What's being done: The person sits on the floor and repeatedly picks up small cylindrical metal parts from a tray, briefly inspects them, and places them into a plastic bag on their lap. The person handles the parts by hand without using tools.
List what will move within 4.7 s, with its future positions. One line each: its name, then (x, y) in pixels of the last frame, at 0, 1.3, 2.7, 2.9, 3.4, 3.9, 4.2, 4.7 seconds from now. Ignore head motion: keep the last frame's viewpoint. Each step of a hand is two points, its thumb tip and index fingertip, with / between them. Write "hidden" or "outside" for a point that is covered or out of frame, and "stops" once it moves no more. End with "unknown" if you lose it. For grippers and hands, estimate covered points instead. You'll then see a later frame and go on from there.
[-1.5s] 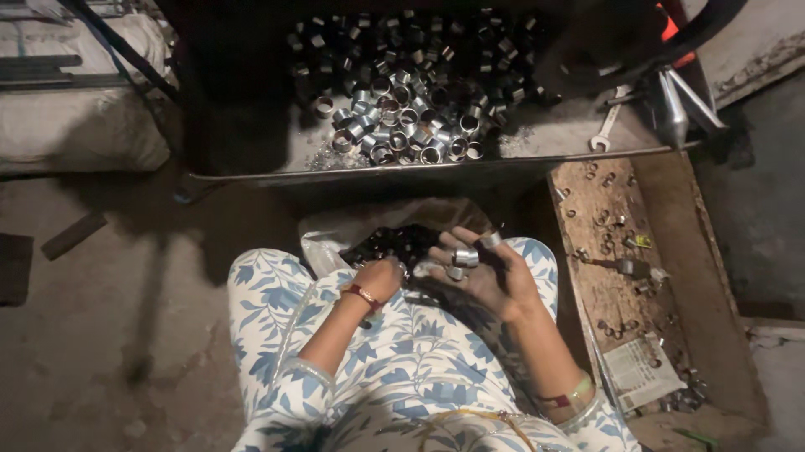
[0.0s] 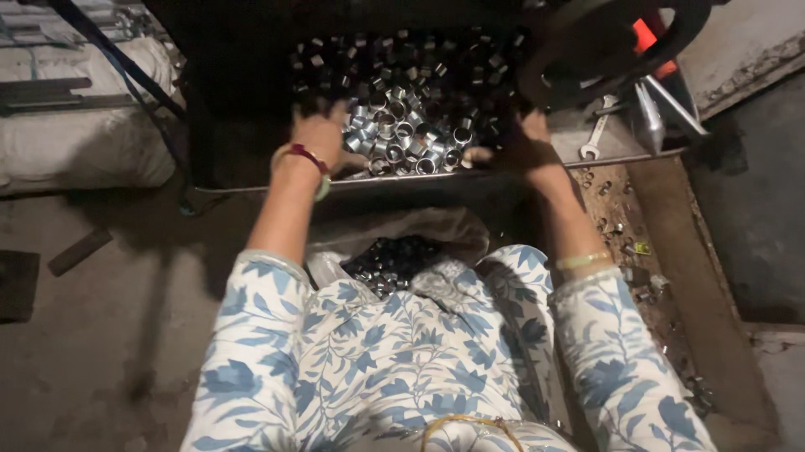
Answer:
handful of metal rings: hidden hidden hidden hidden hidden (318, 124) (345, 177) (394, 263)
handful of metal rings: hidden hidden hidden hidden hidden (547, 168) (522, 221) (478, 255)
left hand: (368, 161)/(344, 96) (396, 244)/(405, 230) (394, 197)/(379, 171) (396, 176)/(360, 118) (371, 178)/(359, 129) (286, 106)/(307, 107) (324, 140)/(343, 134) (393, 234)/(395, 235)
right hand: (473, 153)/(503, 102) (488, 225)/(476, 205) (466, 161)/(492, 110) (452, 172)/(479, 138) (488, 127)/(506, 103) (581, 143)/(548, 141) (547, 192)/(514, 193) (494, 222)/(469, 231)

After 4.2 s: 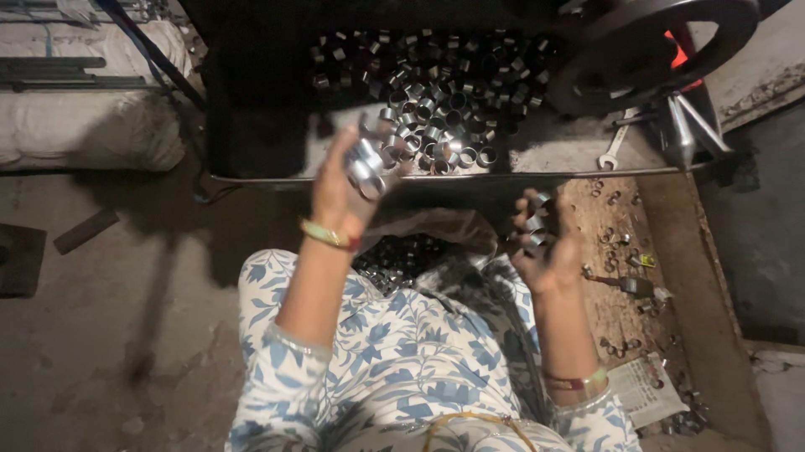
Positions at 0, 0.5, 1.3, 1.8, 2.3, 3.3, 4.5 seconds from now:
handful of metal rings: (367, 167) (407, 257) hidden hidden hidden hidden hidden
handful of metal rings: (538, 223) (491, 254) hidden hidden hidden hidden hidden
handful of metal rings: hidden hidden hidden (399, 112) (378, 104) (408, 201) (431, 264)
left hand: (349, 129)/(367, 124) (407, 228)/(409, 229) (411, 165)/(375, 132) (408, 156)/(413, 113) (379, 113)/(376, 79) (401, 217)/(412, 175) (413, 254)/(428, 239)
right hand: (566, 195)/(532, 195) (511, 223)/(484, 230) (475, 234)/(483, 202) (541, 118)/(551, 91) (545, 107)/(554, 84) (542, 173)/(510, 174) (456, 242)/(443, 232)

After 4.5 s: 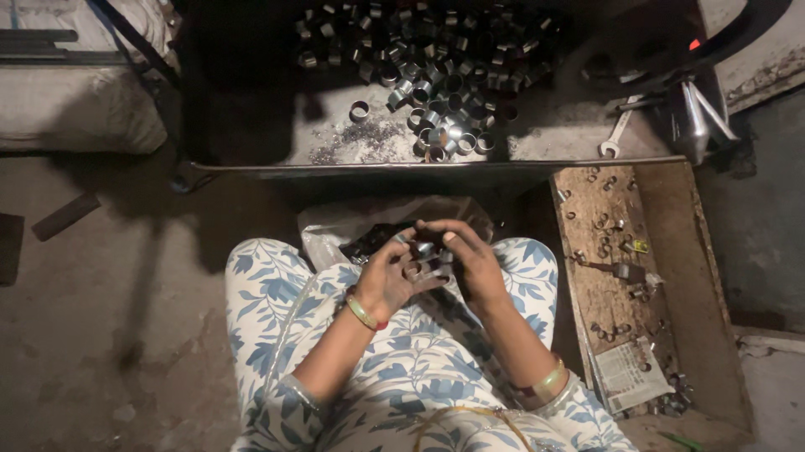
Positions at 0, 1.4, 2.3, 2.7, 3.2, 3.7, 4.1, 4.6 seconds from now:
handful of metal rings: hidden hidden (381, 132) (396, 212) (407, 237) hidden hidden hidden
handful of metal rings: hidden hidden hidden hidden hidden hidden (428, 95) (369, 91)
left hand: (405, 247)/(420, 231) (412, 121)/(398, 70) (361, 109)/(381, 100) (377, 189)/(400, 179) (414, 245)/(410, 221) (456, 152)/(450, 122) (429, 149)/(439, 115) (351, 87)/(358, 62)
right hand: (449, 235)/(435, 225) (529, 127)/(535, 128) (532, 112)/(539, 114) (509, 131)/(505, 130) (461, 185)/(470, 178) (488, 118)/(507, 96) (489, 129)/(507, 104) (495, 118)/(519, 89)

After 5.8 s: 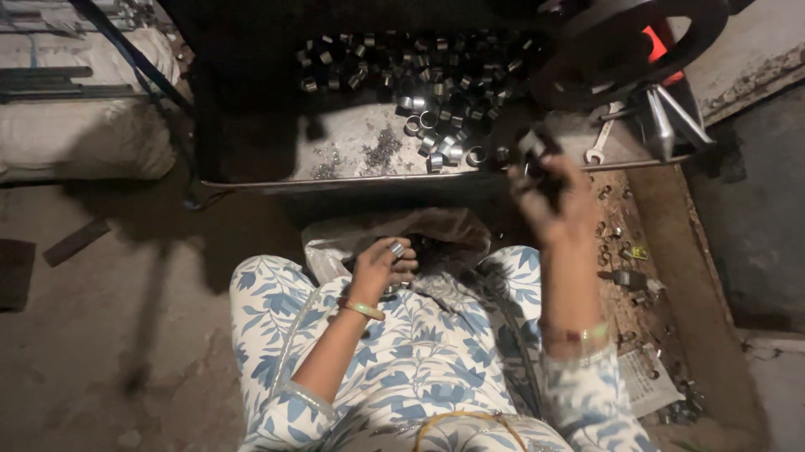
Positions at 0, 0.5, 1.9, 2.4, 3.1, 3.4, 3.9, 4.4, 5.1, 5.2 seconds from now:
handful of metal rings: (536, 161) (455, 266) (447, 279) (457, 272) (425, 283) (406, 290) (402, 288) (411, 290) hidden hidden
handful of metal rings: hidden hidden (400, 144) (399, 248) hidden hidden hidden hidden hidden hidden
handful of metal rings: hidden hidden hidden hidden hidden hidden (531, 141) (447, 271) (469, 295) (464, 302)
left hand: (396, 247)/(406, 243) (452, 254)/(457, 245) (377, 133)/(391, 114) (384, 229)/(398, 224) (410, 247)/(432, 257) (399, 260)/(421, 267) (391, 254)/(416, 260) (415, 254)/(426, 252) (459, 166)/(444, 138) (466, 159)/(444, 119)
right hand: (549, 159)/(541, 141) (466, 251)/(453, 246) (456, 262)/(433, 255) (463, 262)/(445, 251) (466, 224)/(458, 208) (481, 140)/(490, 131) (545, 108)/(527, 106) (442, 260)/(437, 261) (473, 270)/(453, 273) (468, 275)/(446, 281)

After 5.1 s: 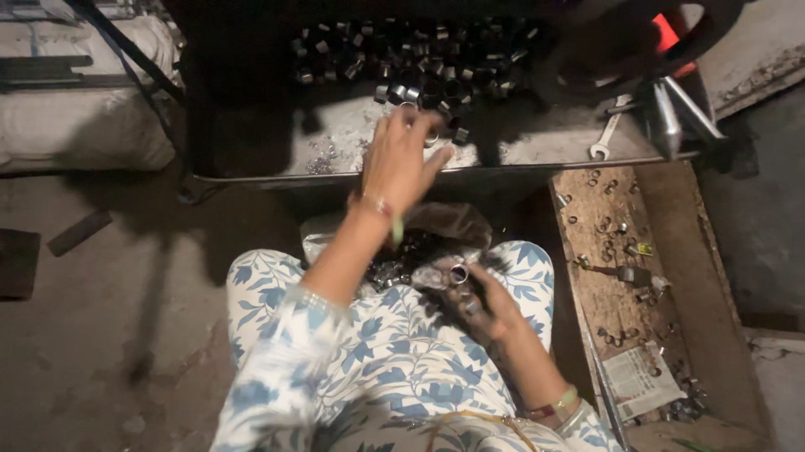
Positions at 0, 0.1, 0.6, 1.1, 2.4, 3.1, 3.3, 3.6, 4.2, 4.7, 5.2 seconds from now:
handful of metal rings: hidden hidden (443, 114) (399, 217) (388, 271) hidden hidden hidden hidden hidden hidden
handful of metal rings: hidden hidden hidden hidden hidden hidden hidden (474, 188) (426, 263) (411, 269) (413, 274)
small metal ring: hidden hidden hidden hidden hidden hidden hidden hidden (485, 246) (487, 262) (490, 273)
left hand: (450, 157)/(434, 127) (458, 149)/(436, 107) (444, 119)/(439, 91) (382, 205)/(404, 187) (387, 266)/(383, 266) (431, 235)/(442, 231) (429, 234)/(443, 233) (405, 211)/(437, 218) (413, 242)/(433, 235) (399, 281)/(416, 244) (398, 287)/(423, 252)
right hand: (467, 262)/(447, 265) (461, 268)/(440, 273) (462, 269)/(441, 275) (462, 255)/(442, 256) (494, 112)/(514, 74) (464, 132)/(479, 89) (493, 109)/(504, 81) (475, 191)/(471, 172) (484, 203)/(481, 209) (484, 222)/(491, 236) (484, 237)/(490, 249)

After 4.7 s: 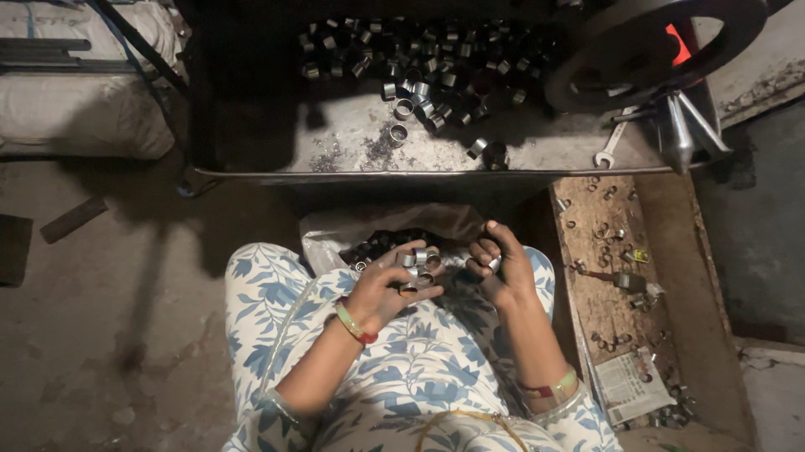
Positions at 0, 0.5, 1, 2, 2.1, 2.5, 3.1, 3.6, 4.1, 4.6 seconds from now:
handful of metal rings: (419, 267) (421, 273) (398, 261) hidden hidden hidden hidden hidden hidden hidden
small metal ring: (494, 264) (496, 275) (498, 282) (464, 314) (462, 314) (461, 311) hidden hidden hidden hidden
handful of metal rings: hidden hidden hidden (423, 93) (426, 92) (427, 120) (424, 272) (407, 278) (409, 282) (416, 282)
handful of metal rings: hidden hidden hidden hidden hidden hidden hidden hidden (535, 161) (471, 250)
left hand: (406, 279)/(424, 243) (405, 285)/(431, 252) (390, 273)/(393, 238) (451, 150)/(435, 98) (442, 148)/(437, 104) (426, 119)/(427, 100) (395, 242)/(419, 247) (389, 248)/(420, 249) (388, 244)/(424, 248) (390, 243)/(428, 248)
right hand: (493, 224)/(499, 238) (491, 239)/(497, 251) (494, 246)/(499, 255) (464, 272)/(454, 290) (461, 275)/(451, 292) (459, 269)/(450, 286) (442, 260)/(432, 237) (472, 154)/(495, 136) (547, 140)/(525, 133) (493, 220)/(460, 227)

